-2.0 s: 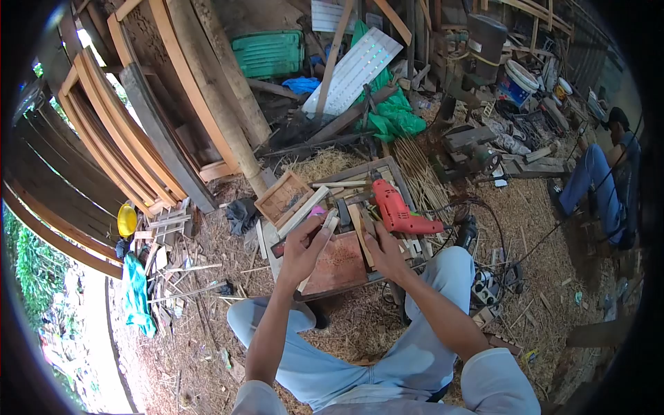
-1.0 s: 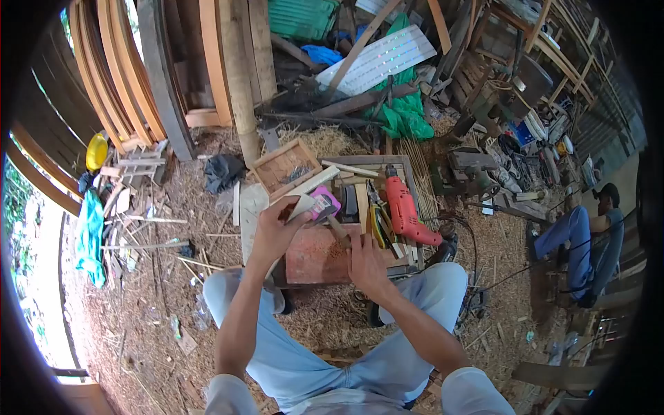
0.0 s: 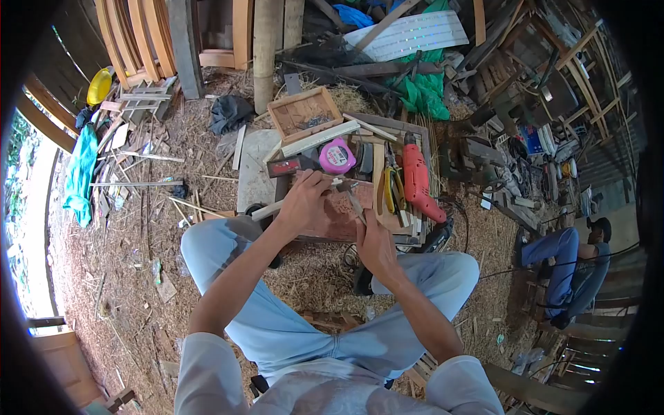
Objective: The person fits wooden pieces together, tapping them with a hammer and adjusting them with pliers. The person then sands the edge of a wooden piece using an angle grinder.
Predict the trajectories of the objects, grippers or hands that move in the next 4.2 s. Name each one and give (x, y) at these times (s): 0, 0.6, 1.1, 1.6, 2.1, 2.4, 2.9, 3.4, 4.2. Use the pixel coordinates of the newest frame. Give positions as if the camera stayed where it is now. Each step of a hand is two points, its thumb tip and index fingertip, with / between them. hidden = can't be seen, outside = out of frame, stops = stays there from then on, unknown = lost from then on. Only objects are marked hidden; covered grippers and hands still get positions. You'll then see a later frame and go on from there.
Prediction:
pale joined wooden strips: (295, 200) (295, 199) (304, 199) (304, 198) (304, 198) (302, 198) (303, 198) (306, 197) (335, 205)
wooden-handled hammer: (366, 225) (362, 227) (390, 226) (382, 237) (377, 237) (373, 236) (372, 235) (390, 231) (392, 211)
left hand: (319, 196)/(331, 179) (321, 196)/(331, 180) (335, 196)/(344, 180) (329, 203)/(339, 185) (328, 205)/(339, 184) (330, 204)/(339, 184) (325, 205)/(335, 188) (344, 199)/(343, 186) (360, 192)/(363, 180)
right hand: (357, 221)/(364, 213) (355, 223)/(362, 215) (383, 217)/(391, 208) (372, 227)/(379, 219) (366, 229)/(375, 229) (364, 230)/(373, 230) (364, 231)/(372, 227) (383, 212)/(388, 209) (376, 200)/(372, 191)

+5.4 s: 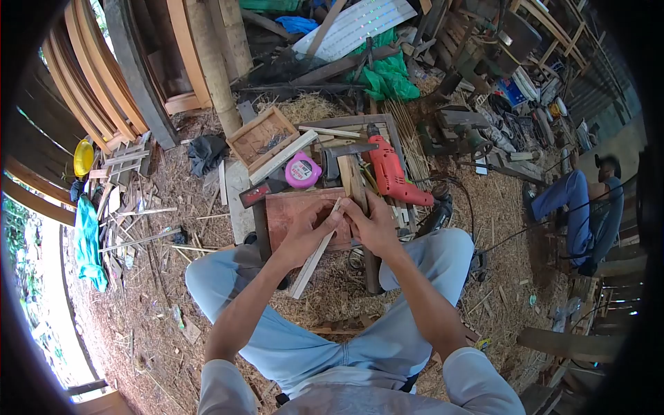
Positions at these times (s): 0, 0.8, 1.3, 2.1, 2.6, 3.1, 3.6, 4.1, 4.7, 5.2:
pale joined wooden strips: (317, 249) (325, 250) (320, 237) (316, 235) (316, 242) (318, 240) (319, 239) (320, 237) (279, 215) (288, 218)
wooden-handled hammer: (363, 211) (365, 211) (365, 209) (364, 210) (365, 210) (365, 209) (368, 211) (367, 212) (367, 214) (360, 229)
left hand: (338, 209)/(342, 202) (338, 208)/(342, 203) (338, 209)/(338, 197) (330, 206)/(335, 195) (331, 210)/(334, 202) (331, 211)/(336, 203) (332, 212)/(334, 198) (335, 212)/(336, 194) (310, 201)/(307, 175) (312, 207)/(311, 183)
right hand: (344, 200)/(343, 201) (347, 202)/(342, 204) (348, 196)/(348, 193) (346, 198)/(343, 194) (343, 204)/(343, 200) (341, 206)/(343, 200) (347, 205)/(345, 200) (345, 203)/(343, 201) (348, 198)/(353, 197) (344, 215)/(355, 211)

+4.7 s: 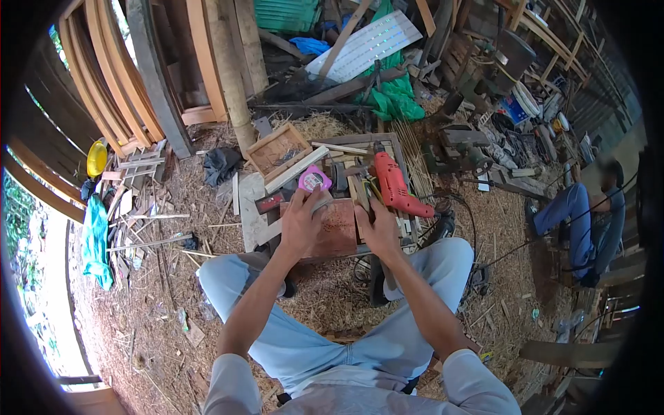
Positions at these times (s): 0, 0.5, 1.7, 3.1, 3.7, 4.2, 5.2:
pale joined wooden strips: (293, 220) (300, 224) (296, 225) (298, 226) (300, 225) (299, 225) (328, 236)
wooden-handled hammer: (372, 220) (366, 234) (358, 238) (360, 237) (361, 235) (361, 239) (376, 226)
left hand: (321, 209)/(319, 185) (323, 215)/(322, 192) (322, 215)/(324, 194) (322, 216)/(324, 193) (322, 216)/(324, 193) (323, 216)/(324, 192) (351, 219)/(351, 200)
right hand: (356, 206)/(360, 205) (352, 221)/(361, 218) (349, 229)/(357, 225) (350, 231)/(358, 228) (352, 230)/(359, 227) (351, 231)/(358, 228) (359, 220)/(355, 216)

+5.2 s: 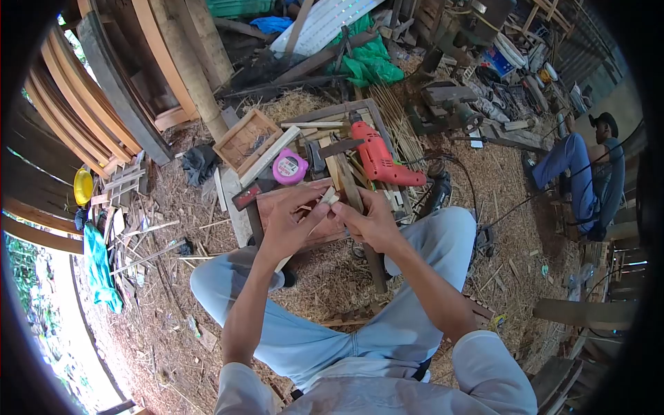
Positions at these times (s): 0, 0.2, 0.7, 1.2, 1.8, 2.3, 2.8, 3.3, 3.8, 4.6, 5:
pale joined wooden strips: (305, 228) (308, 231) (310, 232) (300, 219) (276, 214) (274, 213) (283, 215) (283, 216) (281, 216) (281, 215) (262, 216)
left hand: (327, 206)/(325, 184) (325, 211)/(326, 187) (329, 215)/(325, 186) (320, 209)/(317, 182) (300, 198)/(300, 188) (300, 198)/(301, 186) (305, 211)/(305, 195) (306, 203)/(300, 186) (306, 205)/(302, 189) (309, 203)/(301, 188) (273, 182)/(273, 173)
right hand: (337, 205)/(332, 201) (340, 200)/(337, 198) (341, 201)/(338, 191) (338, 189)/(339, 184) (334, 203)/(345, 202) (332, 202)/(343, 200) (344, 204)/(354, 201) (338, 211)/(348, 205) (338, 214)/(347, 210) (338, 210)/(348, 205) (341, 207)/(344, 192)

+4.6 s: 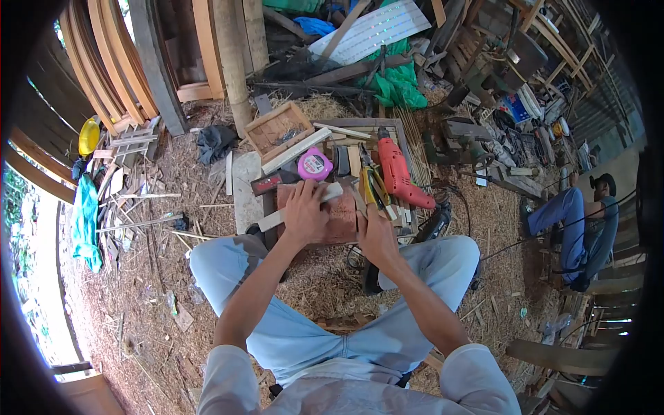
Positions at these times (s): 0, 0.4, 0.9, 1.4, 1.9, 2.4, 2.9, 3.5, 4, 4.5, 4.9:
pale joined wooden strips: (300, 207) (286, 204) (299, 206) (300, 199) (299, 186) (305, 188) (308, 185) (317, 191) (313, 198) (316, 199) (320, 199)
wooden-handled hammer: (369, 223) (364, 218) (352, 224) (356, 228) stops
yellow-handled pliers: (371, 182) (371, 182) (371, 182) (367, 160) (369, 162) (377, 183) (365, 184) (366, 163) stops
left hand: (329, 202)/(325, 187) (305, 174)/(304, 166) (307, 177)/(311, 169) (297, 156)/(302, 153) (289, 147)/(303, 143) (298, 147)/(313, 143) (314, 154)/(323, 147) (330, 162)/(337, 161) (333, 164)/(338, 171) (335, 164)/(338, 172) (341, 165)/(345, 173)
right hand: (358, 213)/(367, 211) (359, 212)/(365, 199) (357, 208)/(366, 189) (360, 180)/(370, 159) (363, 192)/(374, 156) (371, 187)/(390, 165) (365, 189)/(347, 182) (377, 177)/(380, 140) (378, 168)/(377, 142) (368, 162)/(373, 147) (367, 168)/(374, 151)

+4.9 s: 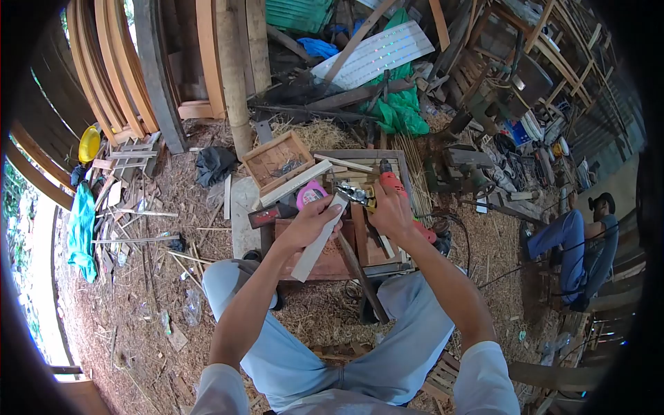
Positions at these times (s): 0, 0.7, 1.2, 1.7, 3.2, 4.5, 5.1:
pale joined wooden strips: (320, 238) (332, 232) (313, 230) (315, 216) (271, 229) (279, 240) (280, 240)
wooden-handled hammer: (357, 268) (357, 268) (357, 268) (357, 268) (357, 268) (358, 252) (348, 255)
yellow-handled pliers: (364, 200) (359, 200) (355, 195) (363, 190) (343, 183) (359, 218) (359, 218)
left hand: (341, 204)/(345, 211) (341, 200)/(344, 202) (333, 196)/(335, 198) (323, 184)/(330, 183) (259, 176)/(281, 195) (302, 234)/(303, 214) (302, 235)/(305, 220)
right hand: (368, 205)/(376, 187) (360, 204)/(370, 197) (359, 202)/(363, 182) (365, 201)/(373, 167) (337, 191)/(360, 174) (347, 248)/(353, 245) (337, 251)/(347, 245)

